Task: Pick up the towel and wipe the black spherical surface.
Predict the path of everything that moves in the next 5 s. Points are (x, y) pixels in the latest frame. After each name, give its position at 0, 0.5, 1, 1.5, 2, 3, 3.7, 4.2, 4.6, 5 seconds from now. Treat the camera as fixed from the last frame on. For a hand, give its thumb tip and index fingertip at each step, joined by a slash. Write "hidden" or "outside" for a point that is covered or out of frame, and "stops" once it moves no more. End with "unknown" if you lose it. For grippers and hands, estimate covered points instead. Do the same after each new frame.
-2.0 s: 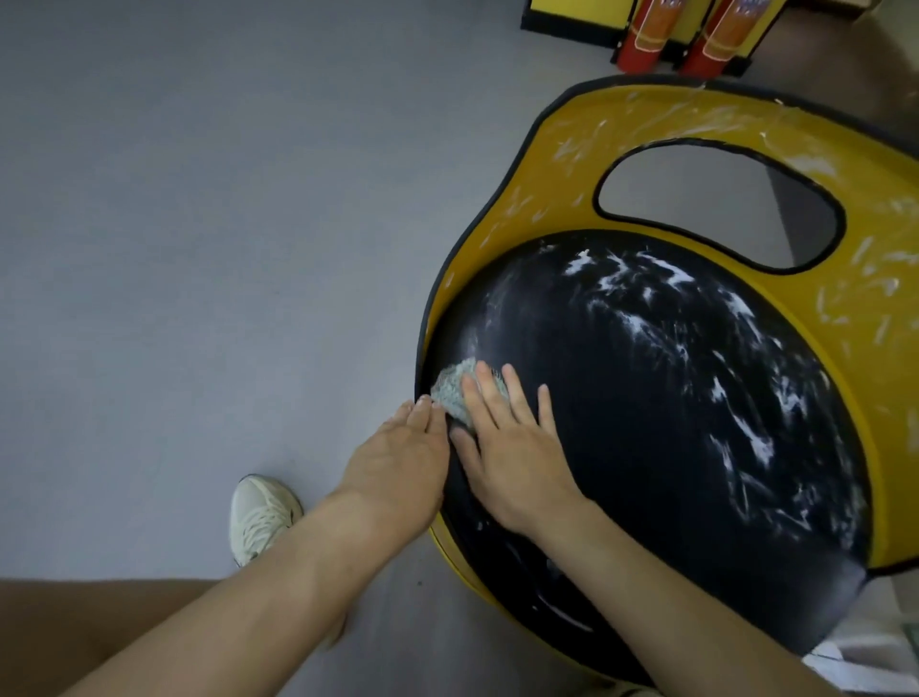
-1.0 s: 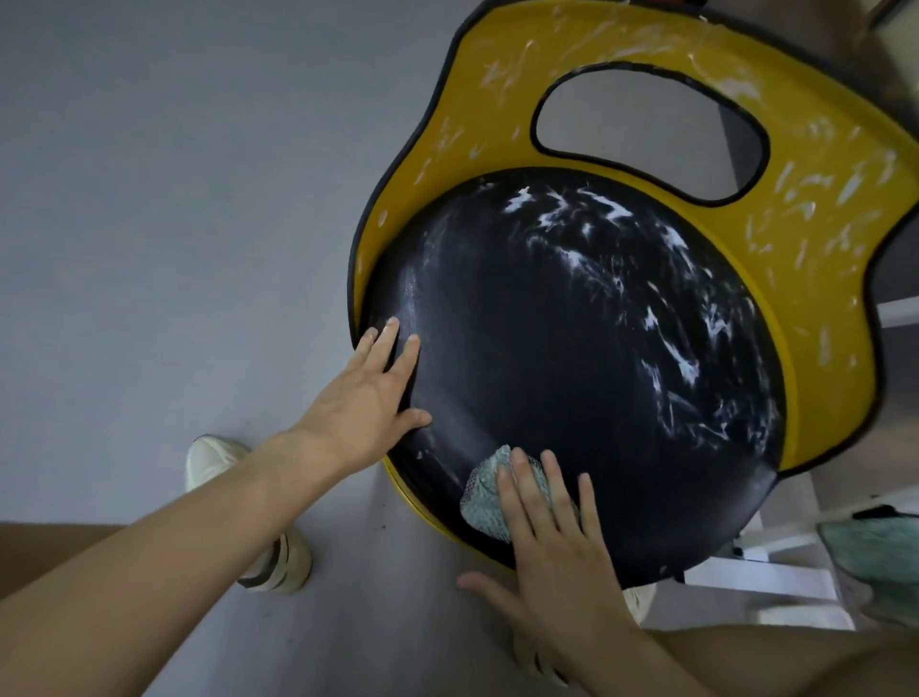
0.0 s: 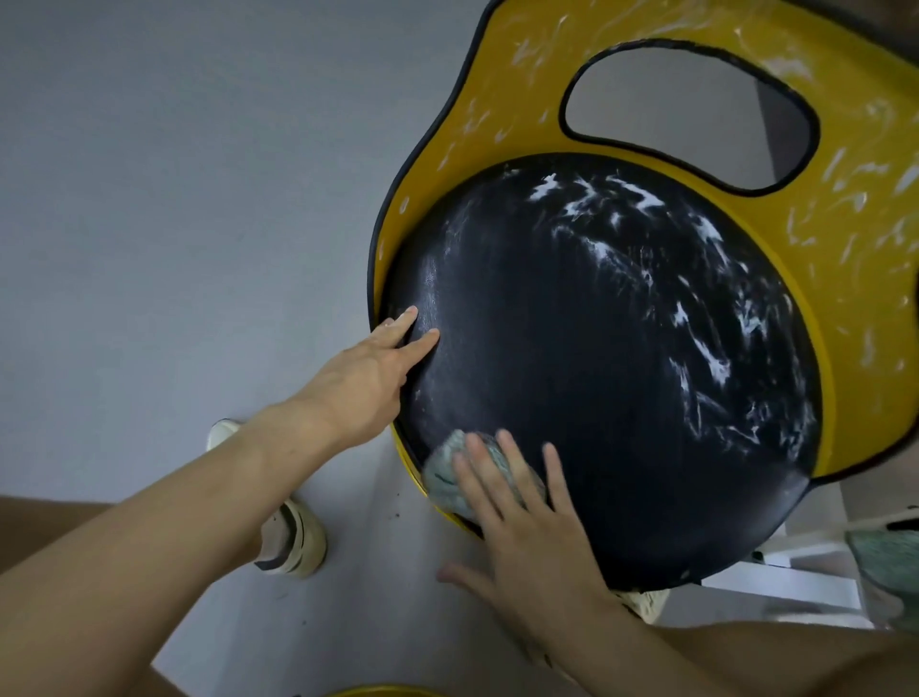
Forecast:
small pale green towel: (471, 476) (425, 355) (426, 372) (422, 243) (420, 270) (464, 193) (464, 224) (542, 257) (553, 199) (550, 202)
left hand: (402, 365)/(436, 313) (373, 344)/(402, 287) (380, 372)/(383, 308) (394, 361)/(387, 300) (417, 356)/(419, 293) (453, 362)/(422, 312) (478, 320)/(442, 249) (522, 259)/(494, 193) (528, 244)/(503, 189) (521, 258)/(496, 190)
right hand: (441, 569)/(471, 458) (353, 414)/(395, 325) (388, 432)/(420, 343) (383, 267)/(415, 210) (433, 286)/(413, 252) (471, 203)/(470, 166) (469, 250)/(474, 204) (550, 292)/(551, 265) (544, 219)/(558, 178) (551, 243)/(554, 219)

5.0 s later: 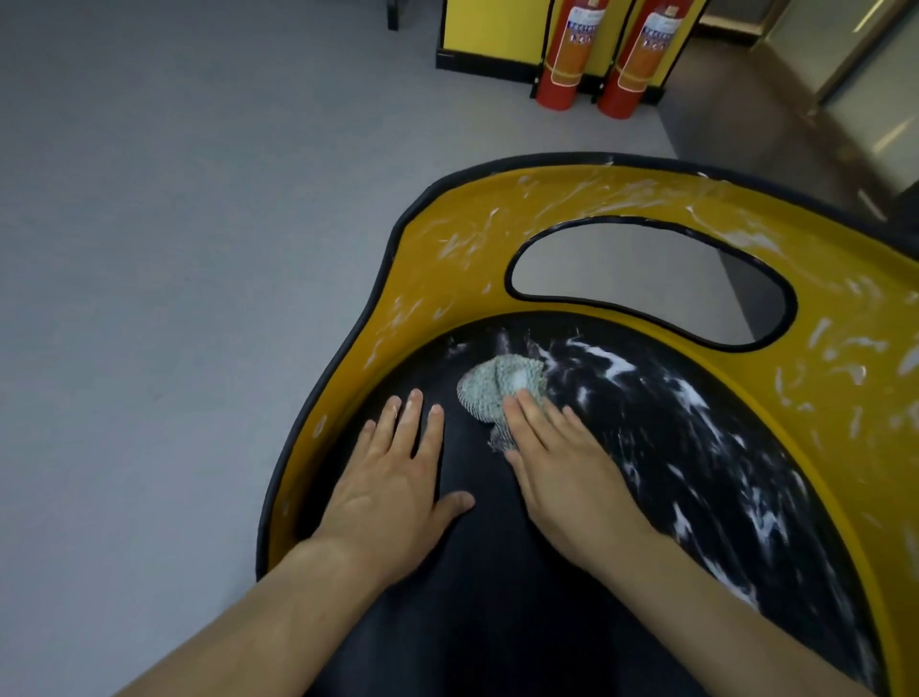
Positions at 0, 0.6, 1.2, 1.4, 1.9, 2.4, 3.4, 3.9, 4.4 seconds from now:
small pale green towel: (504, 391) (533, 481) (526, 406) (519, 391) (480, 340) (515, 342) (569, 425) (618, 493) (578, 367)
left hand: (475, 479)/(436, 388) (482, 491)/(440, 394) (487, 493)/(443, 391) (486, 490)/(442, 391) (466, 511)/(428, 408) (478, 504)/(425, 405) (548, 511)/(500, 402) (549, 510)/(511, 404) (558, 515)/(528, 404)
right hand: (510, 450)/(512, 404) (535, 529)/(533, 466) (526, 434)/(528, 382) (512, 412)/(517, 364) (474, 360)/(480, 317) (506, 366)/(515, 324) (569, 447)/(571, 395) (627, 529)/(618, 466) (578, 394)/(575, 344)

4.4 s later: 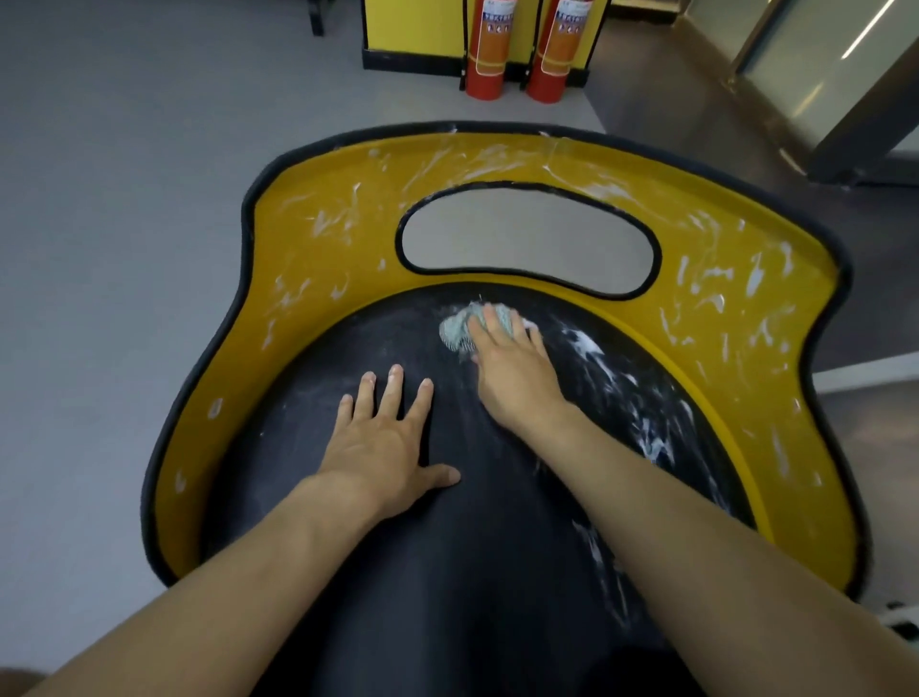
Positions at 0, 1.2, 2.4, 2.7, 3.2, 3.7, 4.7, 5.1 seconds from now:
small pale green towel: (478, 329) (519, 439) (524, 383) (547, 468) (559, 469) (561, 402) (503, 368) (496, 334)
left hand: (459, 465)/(427, 368) (464, 460)/(430, 368) (483, 462)/(458, 372) (485, 463)/(460, 375) (497, 474)/(466, 380) (490, 480)/(464, 382) (482, 470)/(455, 377) (477, 470)/(451, 377)
right hand: (480, 354)/(474, 309) (528, 484)/(525, 436) (529, 416)/(528, 371) (548, 511)/(554, 467) (559, 508)/(562, 469) (562, 436)/(567, 388) (513, 397)/(510, 344) (518, 371)/(506, 313)

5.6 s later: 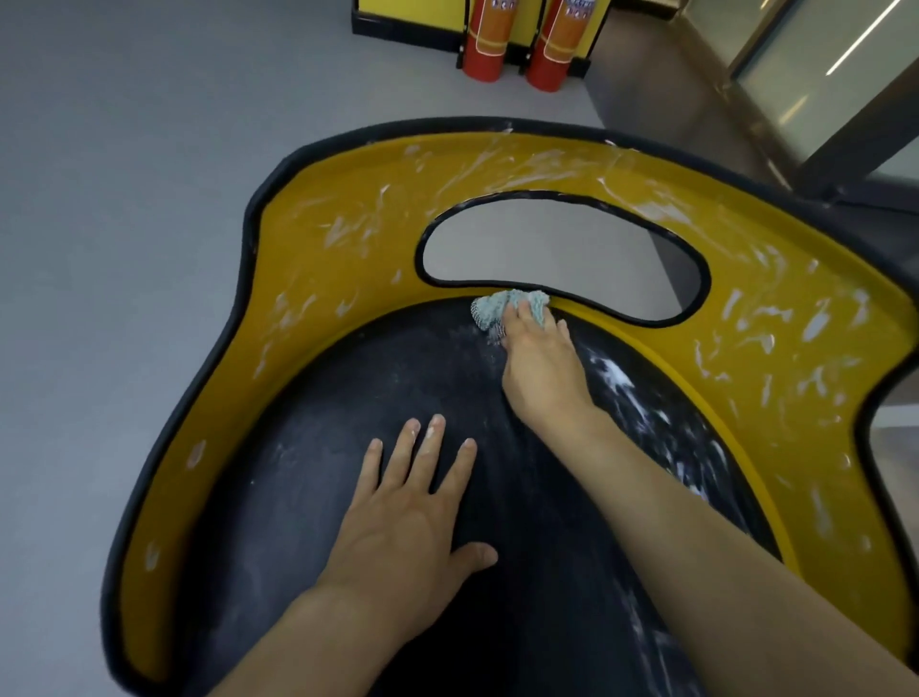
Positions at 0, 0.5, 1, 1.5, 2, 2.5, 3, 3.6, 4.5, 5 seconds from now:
small pale green towel: (510, 310) (493, 306) (490, 327) (507, 381) (535, 416) (538, 342) (566, 351) (593, 410) (601, 466) (529, 510)
left hand: (498, 530)/(474, 423) (490, 532)/(470, 424) (495, 530)/(475, 425) (499, 524)/(479, 417) (499, 526)/(477, 418) (510, 524)/(479, 421) (513, 538)/(483, 422) (529, 538)/(491, 420) (559, 501)/(548, 415) (503, 452)/(520, 463)
right hand: (525, 347)/(517, 292) (505, 333)/(500, 286) (508, 359)/(497, 297) (535, 435)/(510, 368) (514, 465)/(537, 399) (531, 370)/(541, 328) (555, 369)/(567, 328) (591, 437)/(598, 386) (621, 482)/(603, 453) (545, 509)/(550, 497)

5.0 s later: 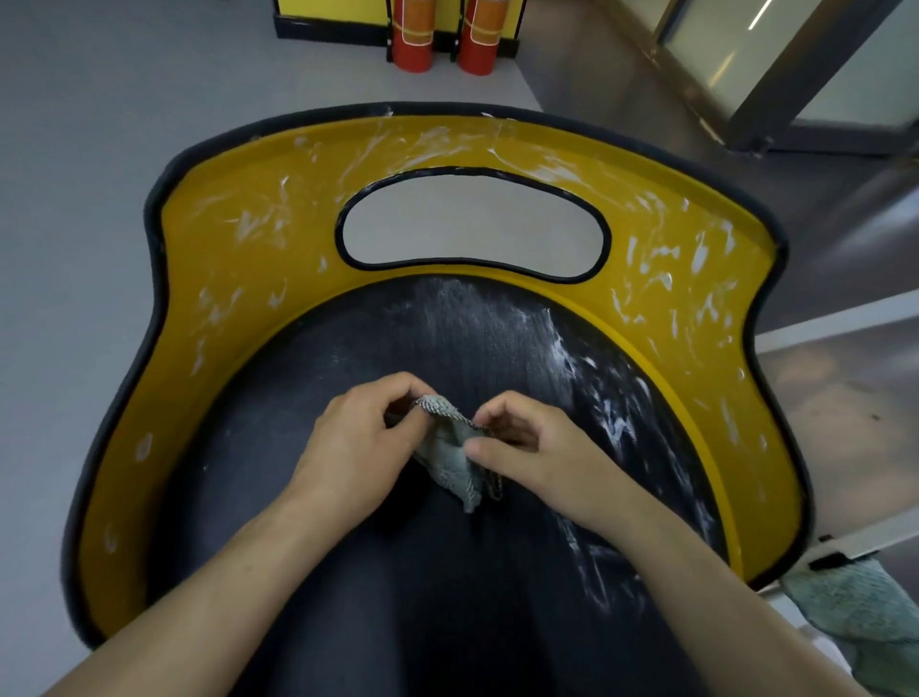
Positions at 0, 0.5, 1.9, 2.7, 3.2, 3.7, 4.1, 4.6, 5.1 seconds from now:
small pale green towel: (454, 451) (469, 413) (472, 448) (494, 431) (481, 469) (484, 426) (486, 427) (451, 421) (424, 413)
left hand: (428, 406)/(442, 412) (449, 395)/(426, 403) (434, 502)/(417, 493) (423, 445)/(430, 442) (402, 514)/(418, 515) (424, 430)/(437, 392) (431, 447)/(436, 383) (407, 441)/(411, 375) (380, 447)/(353, 368)
right hand: (465, 447)/(471, 437) (490, 345)/(491, 358) (524, 479)/(565, 481) (567, 469)/(563, 472) (565, 541)/(553, 532) (527, 435)/(528, 382) (558, 424)/(567, 384) (471, 386)/(490, 393) (425, 425)/(426, 370)

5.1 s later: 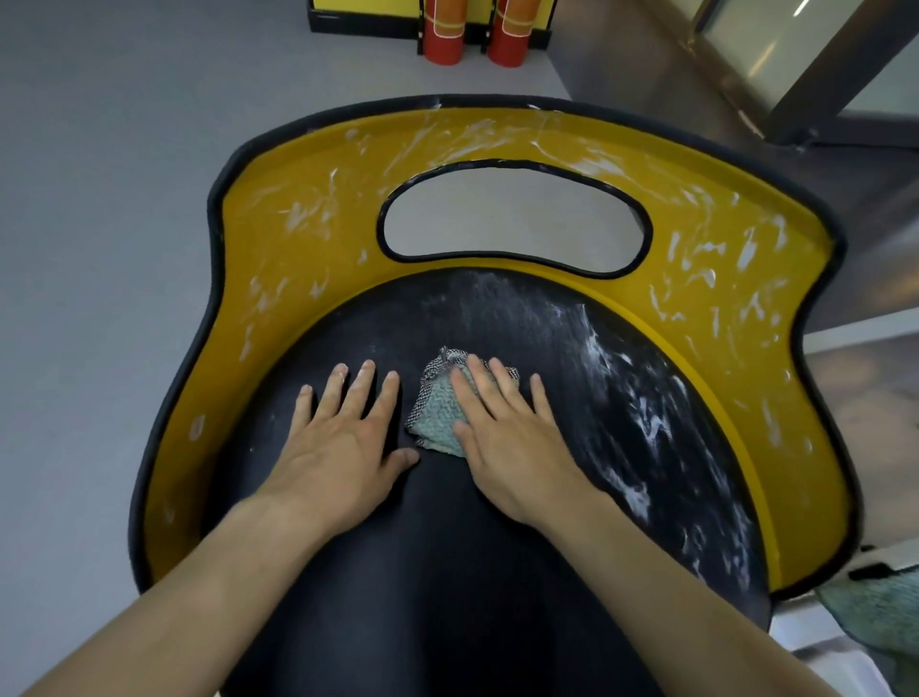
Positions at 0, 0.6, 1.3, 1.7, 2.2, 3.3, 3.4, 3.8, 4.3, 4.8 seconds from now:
small pale green towel: (459, 404) (518, 323) (584, 420) (592, 352) (578, 332) (591, 361) (579, 319) (610, 407) (568, 342) (545, 308)
left hand: (417, 436)/(392, 358) (468, 477)/(431, 371) (524, 480)/(491, 371) (550, 459)/(501, 360) (536, 441)/(484, 371) stops
right hand: (461, 416)/(462, 362) (510, 334)/(528, 293) (557, 446)/(565, 390) (570, 383)/(576, 334) (566, 344)/(565, 304) (584, 370)/(591, 324) (571, 326)/(581, 288) (596, 428)/(601, 376) (559, 352)/(567, 310) (531, 315)/(543, 277)

